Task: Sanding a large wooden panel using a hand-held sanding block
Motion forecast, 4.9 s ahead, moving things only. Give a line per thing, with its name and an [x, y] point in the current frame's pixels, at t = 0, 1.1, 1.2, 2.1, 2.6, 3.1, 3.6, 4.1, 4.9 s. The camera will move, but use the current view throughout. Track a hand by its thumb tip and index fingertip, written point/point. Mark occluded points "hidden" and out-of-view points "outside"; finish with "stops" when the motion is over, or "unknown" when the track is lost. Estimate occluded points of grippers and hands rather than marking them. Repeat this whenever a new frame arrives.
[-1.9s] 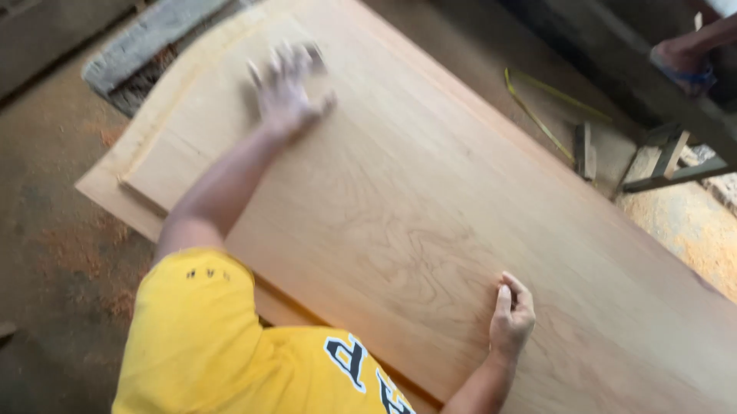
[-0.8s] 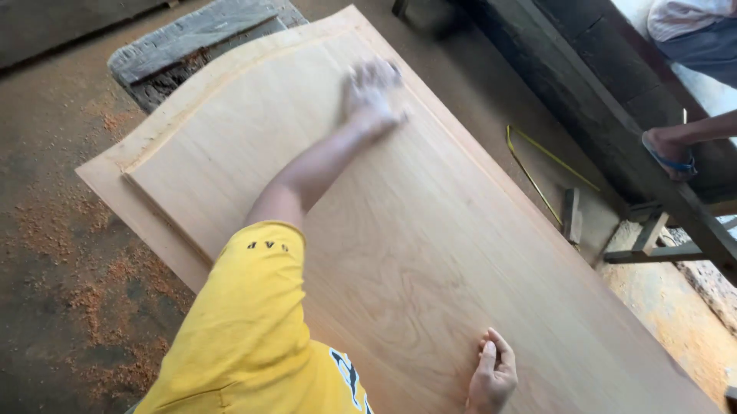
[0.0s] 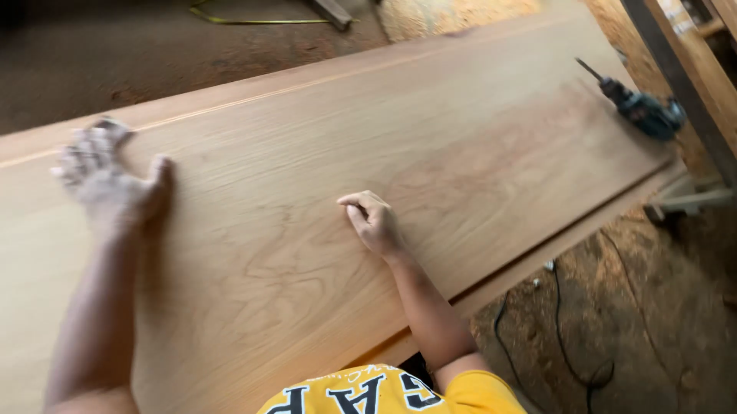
folded brown sandpaper pad: [111, 132] [169, 141] [172, 141] [307, 157] [305, 186] [261, 223] [280, 180] [262, 154] [293, 108]
right hand: [352, 205]/[342, 203] [356, 211]/[348, 206] [356, 211]/[348, 207] [365, 204]/[357, 198] [285, 210]/[278, 180] [253, 258]/[243, 214] [267, 204]/[264, 168] [260, 184]/[250, 153] [269, 132]/[281, 109]

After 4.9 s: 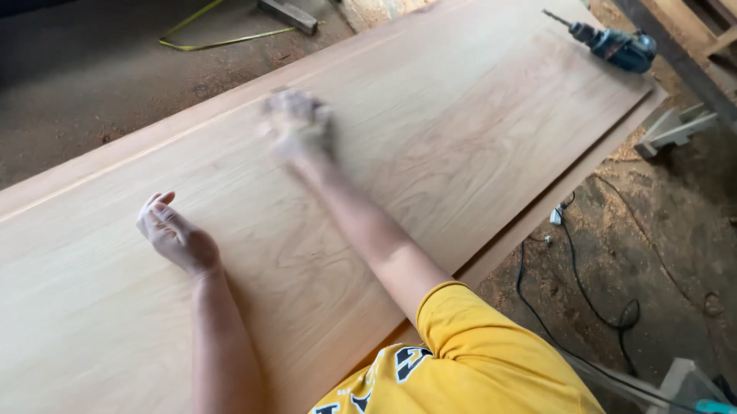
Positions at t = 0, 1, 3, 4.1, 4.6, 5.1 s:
folded brown sandpaper pad: [283, 105] [253, 129] [331, 261] [371, 243] [463, 242] [437, 206]
left hand: [152, 209]/[167, 200] [100, 265]/[35, 289] [97, 246]/[92, 262] unknown
right hand: [265, 132]/[271, 108] [256, 160]/[251, 135] [337, 307]/[321, 267] [370, 266]/[360, 239] [438, 285]/[438, 252] [447, 232]/[436, 204]

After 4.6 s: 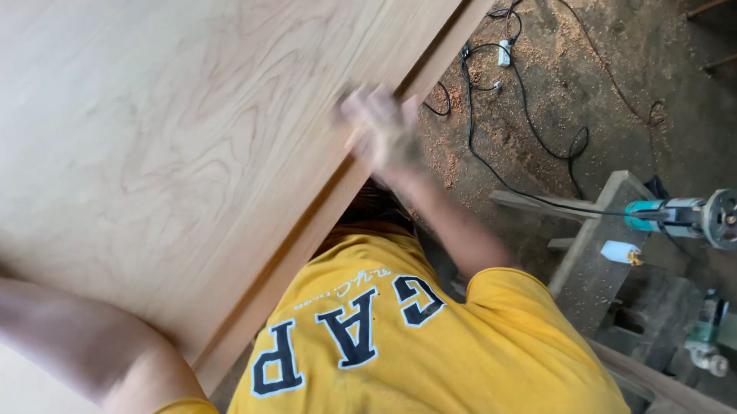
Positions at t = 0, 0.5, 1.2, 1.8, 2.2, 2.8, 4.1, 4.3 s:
folded brown sandpaper pad: [351, 105] [303, 63] [61, 267] [29, 259] [111, 202] [273, 140] [204, 177] outside
right hand: [333, 163]/[325, 125] [329, 96]/[299, 60] outside outside outside outside outside outside

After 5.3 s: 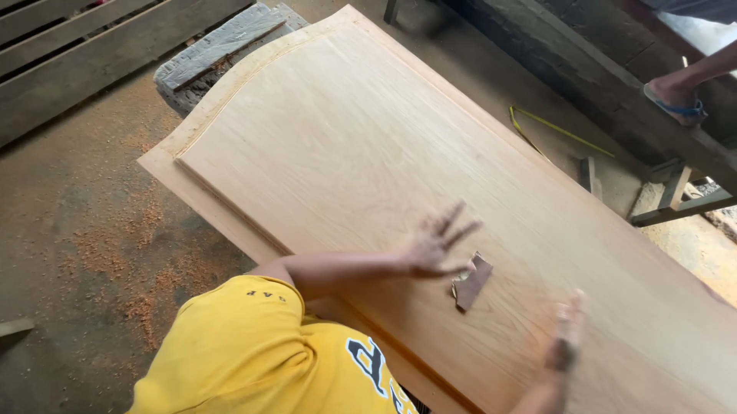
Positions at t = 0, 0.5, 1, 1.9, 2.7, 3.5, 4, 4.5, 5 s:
left hand: [470, 262]/[476, 215] [393, 132]/[389, 107] [421, 127]/[420, 110] [425, 134]/[428, 124] [427, 133]/[429, 127] [425, 132]/[430, 130] [421, 130]/[427, 128] [426, 132]/[430, 131] [426, 134]/[430, 132]
right hand: [561, 307]/[574, 293] [383, 203]/[400, 178] unknown

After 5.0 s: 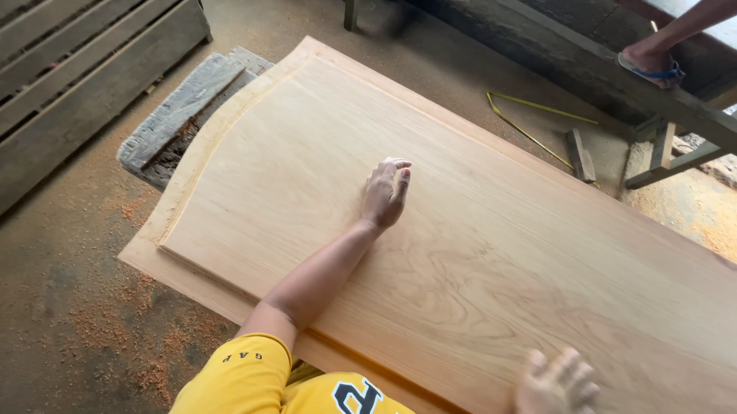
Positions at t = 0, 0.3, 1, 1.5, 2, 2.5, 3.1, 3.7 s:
folded brown sandpaper pad: hidden [395, 317] [482, 372] [481, 372] [478, 363] [355, 307] stops
right hand: [530, 351]/[561, 345] [374, 320]/[393, 283] [464, 365]/[486, 339] [463, 363]/[486, 338] [462, 354]/[486, 328] [322, 331]/[336, 286] stops

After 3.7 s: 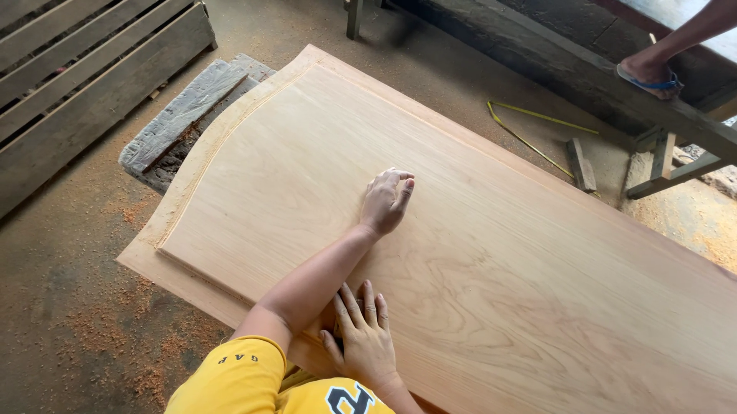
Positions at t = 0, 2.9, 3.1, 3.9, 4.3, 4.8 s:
folded brown sandpaper pad: [351, 316] hidden hidden hidden hidden [435, 362]
left hand: [410, 182]/[412, 178] [416, 187]/[415, 185] [417, 187]/[415, 186] [422, 192]/[420, 190] stops

